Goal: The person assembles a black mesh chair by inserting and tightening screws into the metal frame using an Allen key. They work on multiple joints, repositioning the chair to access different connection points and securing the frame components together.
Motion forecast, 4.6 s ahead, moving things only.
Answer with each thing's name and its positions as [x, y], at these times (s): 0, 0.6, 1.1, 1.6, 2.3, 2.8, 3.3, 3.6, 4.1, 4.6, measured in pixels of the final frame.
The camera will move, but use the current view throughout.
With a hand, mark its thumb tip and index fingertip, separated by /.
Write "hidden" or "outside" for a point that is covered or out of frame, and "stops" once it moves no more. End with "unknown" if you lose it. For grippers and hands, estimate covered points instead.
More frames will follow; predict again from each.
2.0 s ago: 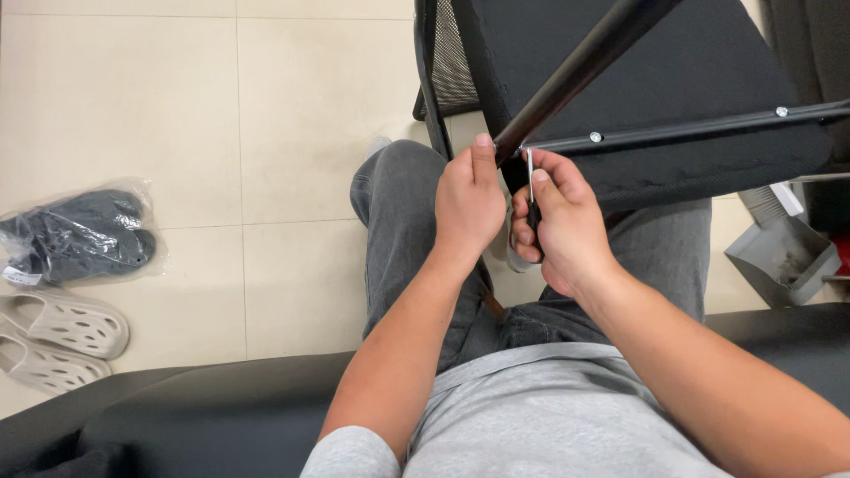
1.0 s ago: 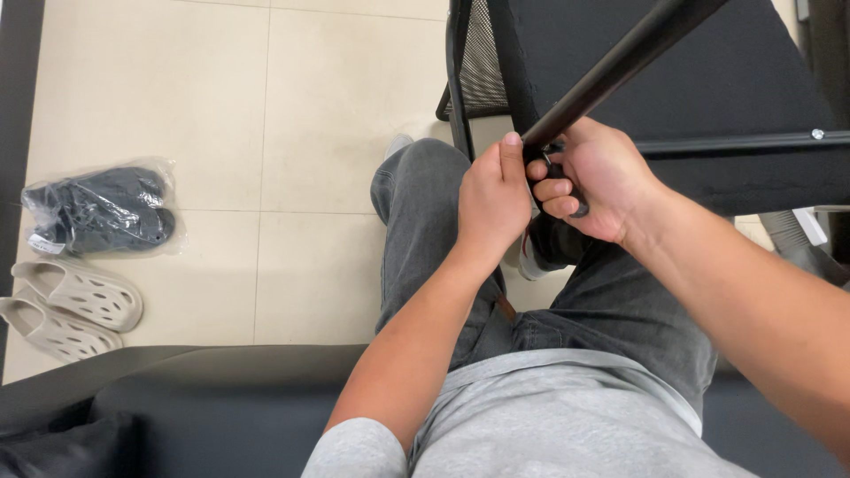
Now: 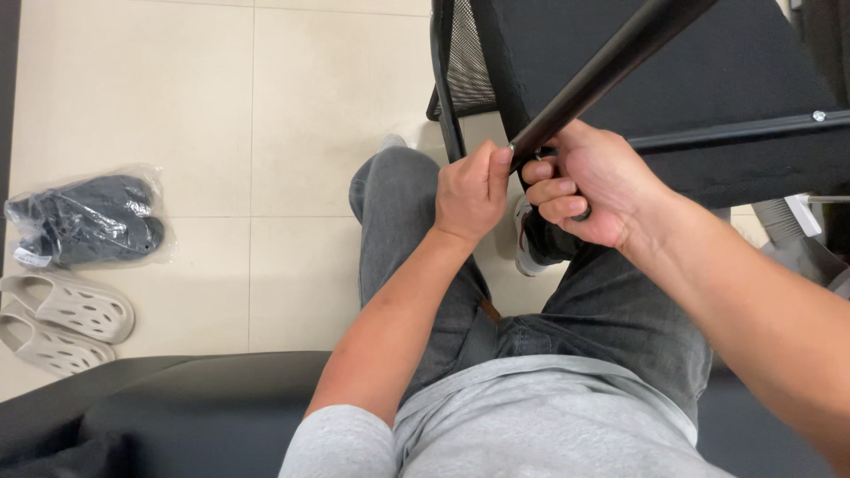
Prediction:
black mesh chair: [644, 86] [653, 85] [642, 80] [646, 80] [652, 64] [661, 76] [659, 77] [673, 82] [663, 90] [675, 72]
small black-handled wrench: [558, 177] [559, 175] [550, 164] [545, 164] [553, 162] [542, 148] [527, 162] [529, 170] [527, 169] [702, 251]
brass-colored Allen key: hidden [498, 150] [496, 166] [493, 184] [465, 137] [452, 163] [444, 175] [471, 170] hidden hidden
left hand: [508, 148]/[496, 169] [511, 149]/[493, 165] [500, 122]/[505, 151] [493, 128]/[493, 140] [481, 128]/[477, 130] [472, 155]/[474, 153] [467, 169]/[469, 167] [484, 170]/[482, 158] [486, 168]/[484, 156] [481, 227]/[487, 211]
right hand: [542, 122]/[532, 153] [546, 120]/[532, 149] [551, 95]/[523, 130] [555, 92]/[526, 127] [547, 133]/[517, 124] [525, 161]/[519, 142] [518, 172]/[513, 156] [522, 176]/[516, 154] [517, 177]/[510, 153] [709, 263]/[697, 252]

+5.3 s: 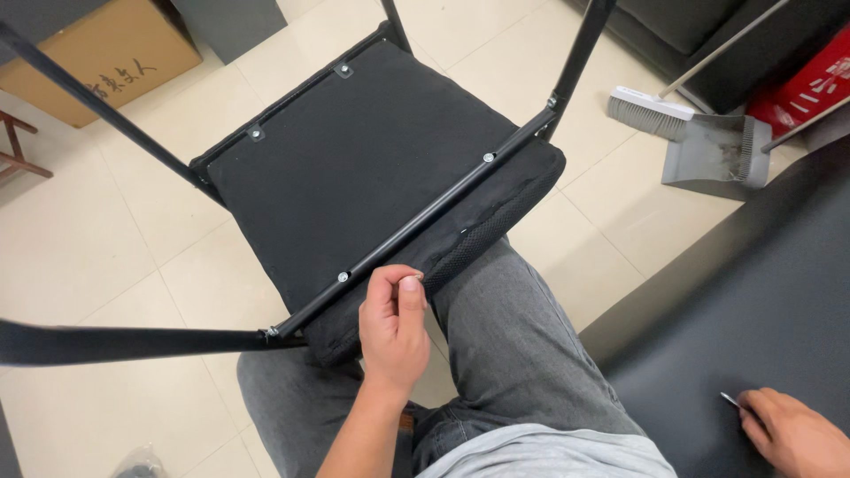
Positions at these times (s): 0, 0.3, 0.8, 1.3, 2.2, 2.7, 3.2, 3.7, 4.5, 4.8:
black mesh chair: [372, 179] [372, 179] [372, 179] [372, 179] [361, 163] [369, 156] [377, 165] [383, 165] [363, 149] [360, 153]
brass-colored Allen key: [417, 279] [447, 255] [463, 313] [380, 312] [349, 254] [341, 257] hidden hidden [359, 238] [358, 239]
left hand: [412, 279]/[419, 280] [446, 256]/[454, 257] [457, 297]/[456, 296] [372, 308]/[382, 312] [336, 329]/[317, 332] [293, 295]/[283, 301] [300, 283]/[293, 301] [299, 283]/[297, 302] [318, 283]/[305, 294] [309, 281]/[311, 299]
right hand: [744, 418]/[744, 401] [780, 449]/[788, 438] [618, 334]/[627, 313] [379, 333]/[372, 313] [346, 256]/[355, 246] [343, 262]/[353, 253] [347, 268]/[359, 261] [345, 271]/[355, 260] [381, 251]/[338, 240] [378, 247]/[342, 245]

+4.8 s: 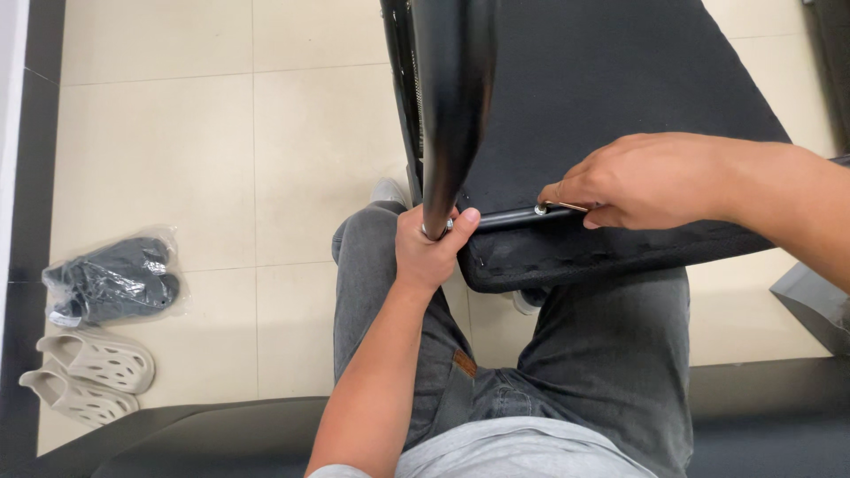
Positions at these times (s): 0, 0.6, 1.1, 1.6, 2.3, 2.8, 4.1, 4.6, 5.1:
brass-colored Allen key: [564, 206] [563, 208] [560, 201] [548, 199] [495, 198] hidden [512, 179] [560, 214] [540, 189]
right hand: [588, 227]/[536, 200] [584, 215]/[539, 197] [587, 200]/[549, 197] [554, 188]/[565, 178] [513, 210]/[478, 186] [520, 269]/[508, 248] [514, 193]/[499, 176] [589, 259]/[570, 235] [548, 180]/[536, 166]

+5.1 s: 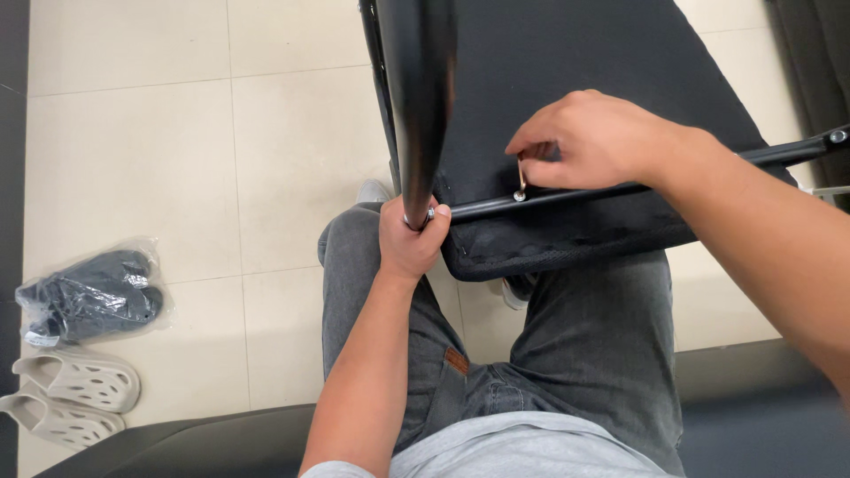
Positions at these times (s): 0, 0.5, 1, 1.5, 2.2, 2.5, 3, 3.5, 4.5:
black mesh chair: [564, 109] [558, 109] [560, 107] [565, 107] [556, 111] [552, 112] [556, 112] [558, 112] [548, 115]
brass-colored Allen key: [521, 174] [534, 215] [521, 175] [515, 189] [520, 192] [522, 193] [522, 190] [520, 190] hidden
left hand: [444, 207]/[434, 216] [442, 207]/[432, 217] [443, 207]/[432, 215] [444, 205]/[432, 215] [444, 205]/[431, 213] [442, 207]/[431, 215] [440, 206]/[429, 214] [440, 206]/[429, 215] [453, 204]/[438, 172]
right hand: [528, 165]/[515, 150] [558, 241]/[528, 227] [530, 166]/[515, 158] [507, 201]/[498, 195] [507, 207]/[530, 190] [515, 210]/[516, 195] [516, 212]/[516, 193] [516, 211]/[514, 195] [506, 200]/[542, 184]

